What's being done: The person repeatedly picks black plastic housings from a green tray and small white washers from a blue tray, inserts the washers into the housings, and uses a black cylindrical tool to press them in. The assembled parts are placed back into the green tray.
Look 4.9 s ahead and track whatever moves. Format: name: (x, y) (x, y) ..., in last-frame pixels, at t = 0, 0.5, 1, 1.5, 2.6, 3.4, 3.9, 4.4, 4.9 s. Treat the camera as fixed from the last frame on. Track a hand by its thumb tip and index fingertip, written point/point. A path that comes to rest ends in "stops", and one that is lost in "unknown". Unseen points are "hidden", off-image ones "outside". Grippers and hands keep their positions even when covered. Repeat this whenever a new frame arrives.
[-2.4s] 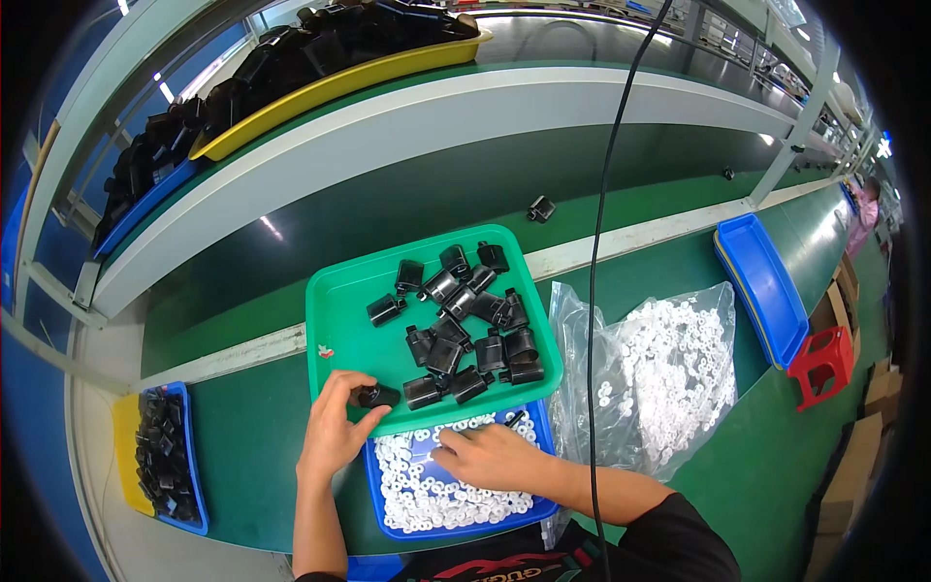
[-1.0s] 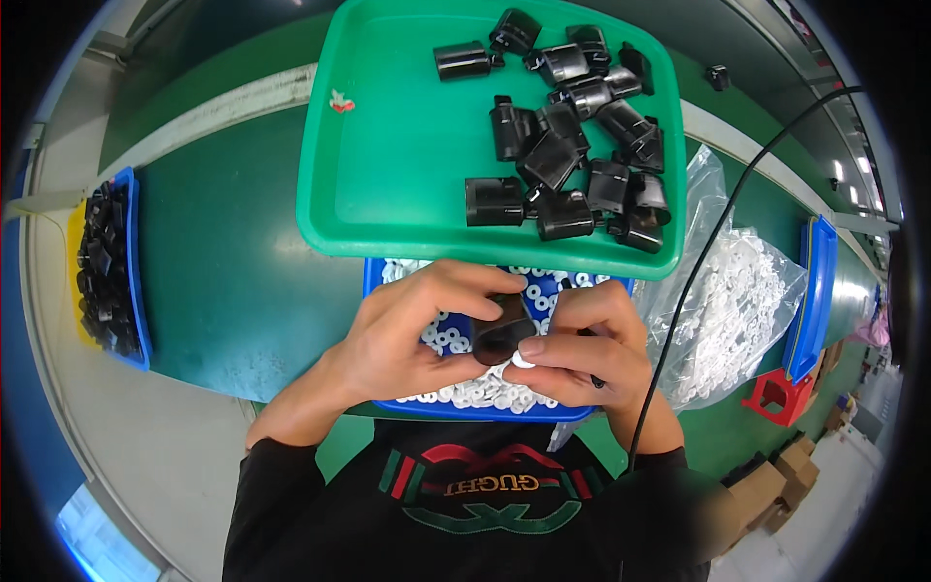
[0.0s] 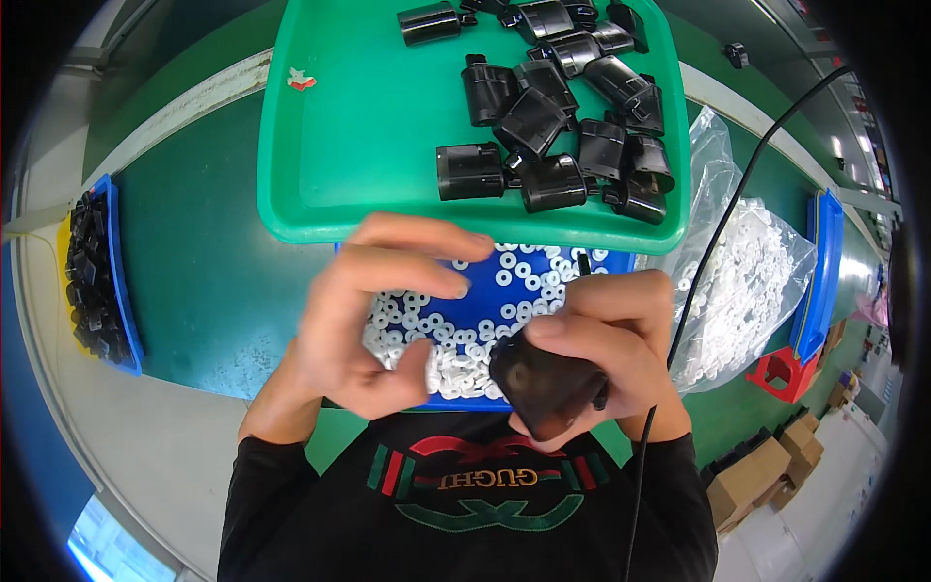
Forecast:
black plastic housing: (545, 384) (491, 333) (461, 340) (439, 327) (472, 319) (465, 316) (473, 322) (457, 324) (323, 285)
black cylindrical tool: (585, 268) (560, 357) (600, 293) (607, 372) hidden (441, 370) (448, 379) (454, 387) (591, 257)
small white washer: (518, 375) (482, 323) (465, 319) (447, 315) hidden hidden hidden hidden hidden
left hand: (447, 335)/(441, 286) (453, 331)/(493, 243) (484, 372)/(491, 317) (468, 336)/(456, 292) (478, 352)/(496, 307) (470, 354)/(484, 307) (477, 366)/(493, 314) (456, 360)/(469, 313) (349, 345)/(347, 258)
right hand: (502, 380)/(507, 298) (494, 349)/(470, 276) (694, 389)/(666, 395) (726, 489)/(726, 501) (494, 431)/(553, 439) (487, 504)/(568, 498) (475, 446)/(538, 458) (594, 499)/(623, 497) (488, 317)/(496, 317)

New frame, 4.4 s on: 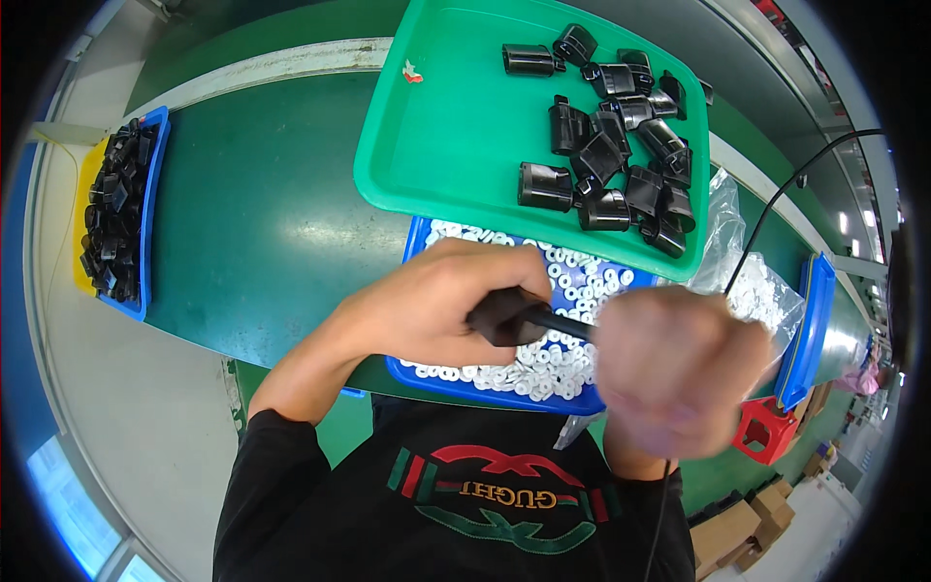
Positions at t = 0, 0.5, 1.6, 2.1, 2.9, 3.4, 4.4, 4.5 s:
black plastic housing: (508, 316) (424, 245) outside hidden hidden hidden hidden hidden
black plastic housing: (529, 60) (529, 60) (521, 64) (478, 206) (550, 306) (559, 307) (561, 300) (550, 323)
black cylindrical tool: (561, 324) (621, 279) (593, 277) (601, 299) (619, 351) (619, 342) (619, 346) (620, 364)
small white washer: hidden hidden hidden hidden (570, 326) (537, 298) hidden hidden
left hand: (508, 344)/(532, 299) (440, 301)/(446, 229) (496, 78)/(519, 44) (479, 241)/(473, 186) (515, 329)/(574, 283) (514, 333)/(567, 264) (503, 306)/(550, 245) (538, 349)/(570, 263)
right hand: (677, 391)/(677, 423) (527, 319)/(537, 318) (512, 312)/(516, 302) (510, 316)/(526, 307) (537, 346)/(580, 301) (532, 339)/(578, 284) (542, 330)/(573, 281) (540, 348)/(564, 298)

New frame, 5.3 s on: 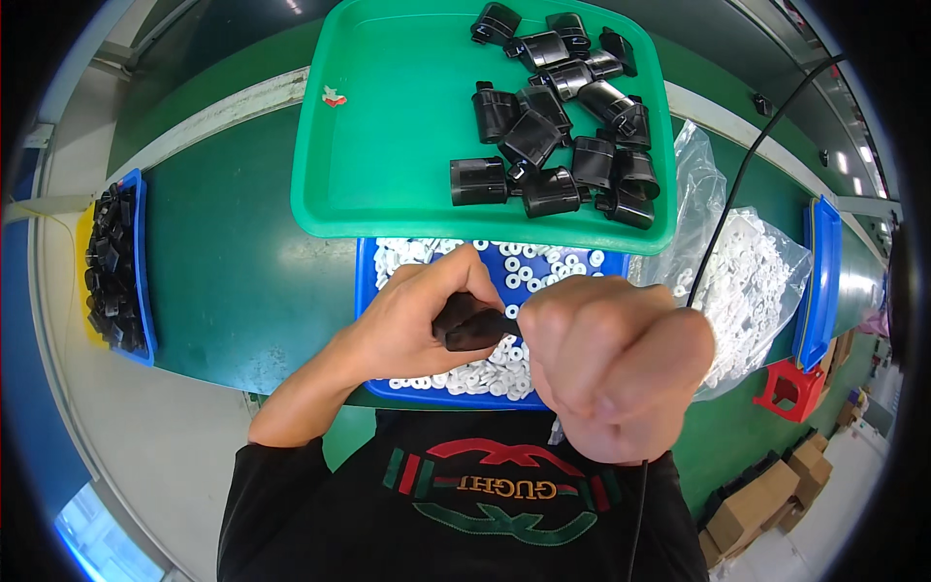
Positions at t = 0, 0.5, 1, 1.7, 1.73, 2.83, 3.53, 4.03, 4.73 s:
black plastic housing: (468, 323) (451, 334) (444, 343) (409, 344) (403, 348) (422, 322) (407, 339) (408, 348) (229, 42)
black cylindrical tool: (509, 326) hidden hidden hidden hidden (525, 348) hidden hidden (563, 283)
left hand: (495, 346)/(483, 303) (500, 359)/(487, 310) (508, 361)/(480, 319) (481, 352)/(462, 314) (475, 357)/(459, 320) (470, 339)/(462, 309) (494, 356)/(454, 316) (475, 343)/(445, 306) (249, 62)/(231, 45)
right hand: (582, 392)/(608, 414) (535, 386)/(550, 422) (529, 390)/(544, 419) (465, 396)/(497, 419) (469, 400)/(502, 423) (670, 454)/(682, 439) (472, 447)/(538, 433) (449, 376)/(474, 419) (463, 335)/(477, 330)

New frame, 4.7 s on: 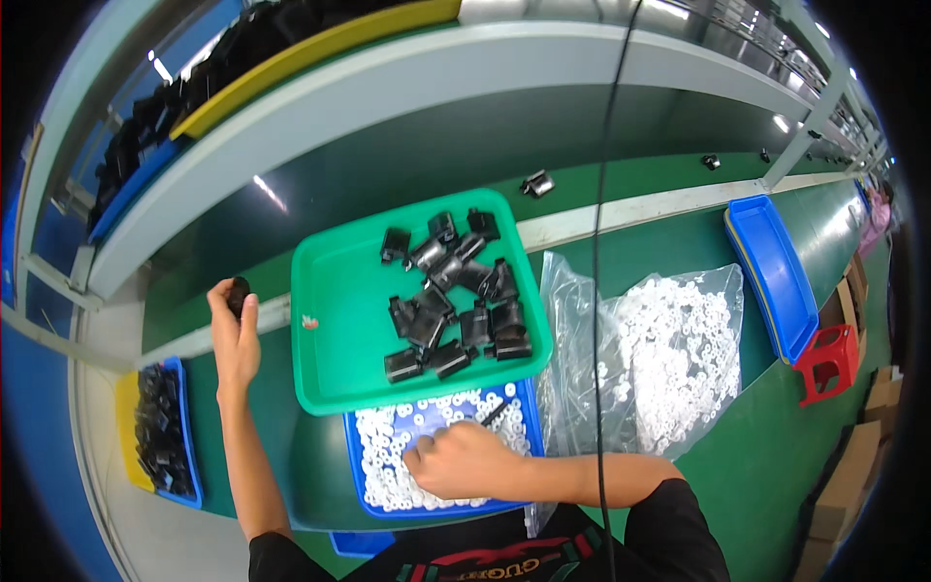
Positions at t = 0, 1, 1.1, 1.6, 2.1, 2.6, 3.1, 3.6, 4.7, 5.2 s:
black plastic housing: (237, 295) (360, 213) stops
black plastic housing: hidden hidden hidden hidden hidden hidden (374, 330) (358, 398) (411, 436) (419, 442)
black cylindrical tool: (495, 413) (513, 418) (510, 414) (504, 413) (502, 411) (500, 408) (503, 410) (502, 412) hidden hidden
black plastic housing: hidden hidden hidden hidden (430, 302) (435, 310) (412, 316) (386, 322) stops
left hand: (250, 297)/(235, 281) (473, 319)/(490, 253) (481, 322)/(495, 258) (435, 325)/(445, 270) (431, 328)/(434, 286) (436, 328)/(432, 293) (391, 352)/(372, 308) (370, 419)/(368, 382) (403, 449)/(395, 418) (419, 460)/(408, 420)
right hand: (427, 466)/(437, 461) (440, 428)/(440, 402) (437, 427)/(438, 408) (429, 433)/(434, 428) (430, 433)/(437, 428) (429, 436)/(433, 429) (433, 437)/(438, 432) (434, 446)/(436, 439) (433, 488)/(417, 476) (432, 468)/(409, 433)

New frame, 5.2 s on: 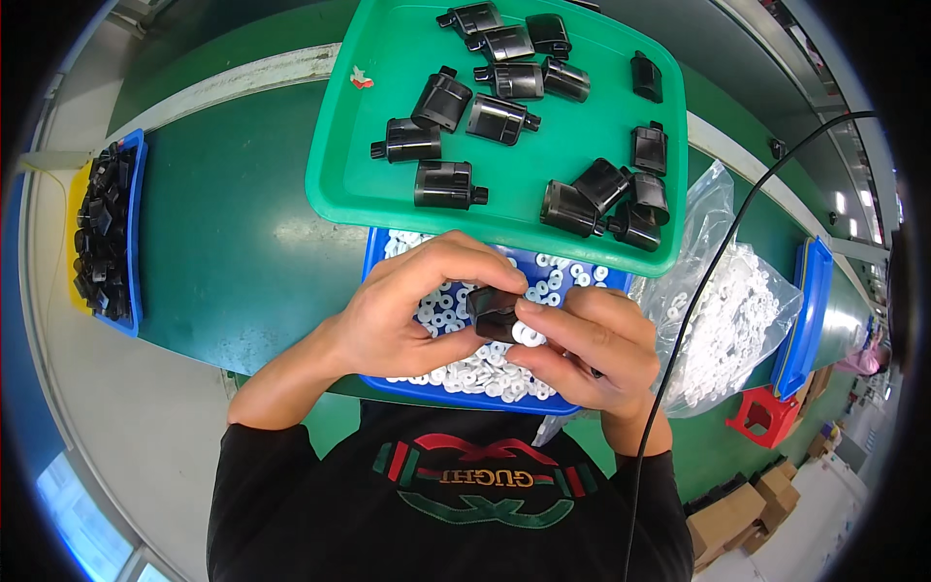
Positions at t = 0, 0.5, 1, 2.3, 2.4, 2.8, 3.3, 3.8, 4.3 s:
black plastic housing: (496, 313) (499, 314) (492, 311) (490, 335) (476, 372) (474, 350) (462, 331) (477, 324) (480, 317)
black cylindrical tool: hidden (596, 357) (606, 357) hidden hidden hidden (599, 286) (514, 348) hidden
small white washer: (528, 333) (536, 330) hidden (505, 327) (494, 363) hidden hidden hidden hidden
left hand: (475, 333)/(505, 281) (475, 339)/(504, 282) (463, 324)/(494, 274) (475, 366)/(482, 290) (470, 393)/(481, 326) (464, 387)/(459, 308) (457, 340)/(492, 283) (490, 344)/(508, 307) (503, 346)/(507, 303)
right hand: (505, 358)/(513, 306) (517, 358)/(519, 295) (525, 355)/(529, 302) (500, 333)/(512, 321) (501, 333)/(513, 320) (504, 319)/(512, 308) (584, 387)/(582, 393) (605, 482)/(636, 471) (496, 408)/(546, 432)

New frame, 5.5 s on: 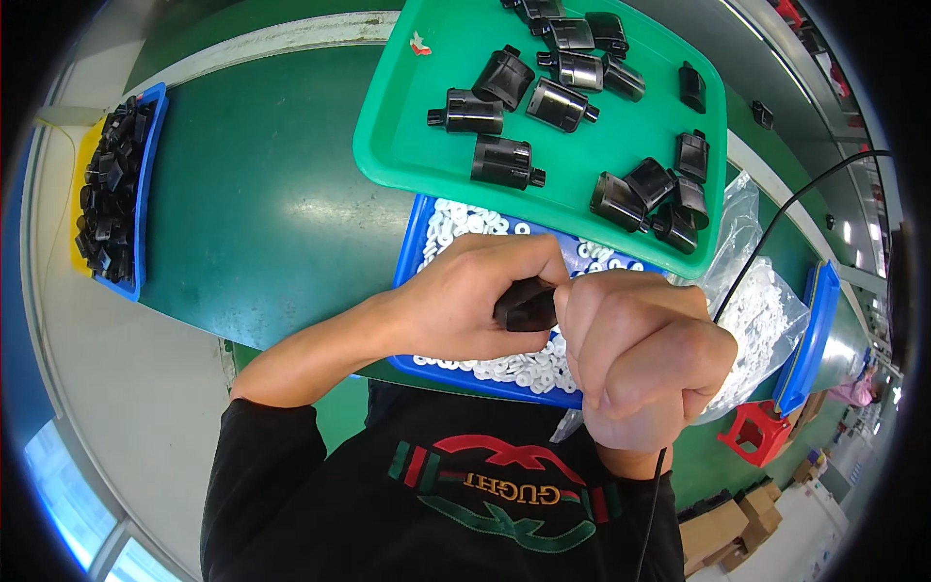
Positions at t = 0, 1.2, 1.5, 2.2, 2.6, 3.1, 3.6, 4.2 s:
black plastic housing: (525, 306) (471, 263) (282, 105) (332, 18) outside outside outside hidden
black plastic housing: (503, 77) (503, 77) (503, 77) (503, 77) (503, 77) (511, 86) (485, 101) (468, 194)
black cylindrical tool: hidden (657, 289) (627, 268) (625, 253) (618, 266) (630, 276) stops
left hand: (538, 337)/(551, 295) (481, 293)/(480, 263) (217, 112)/(320, 109) (347, 33)/(327, 2) outside (510, 107)/(525, 53) (483, 123)/(494, 65) (479, 236)/(470, 175)
right hand: (587, 387)/(613, 401) (553, 294)/(551, 280) (534, 284)/(533, 269) (534, 255)/(537, 249) (527, 273)/(536, 268) (543, 269)/(548, 261) (535, 278)/(535, 259) (535, 278)/(533, 255)

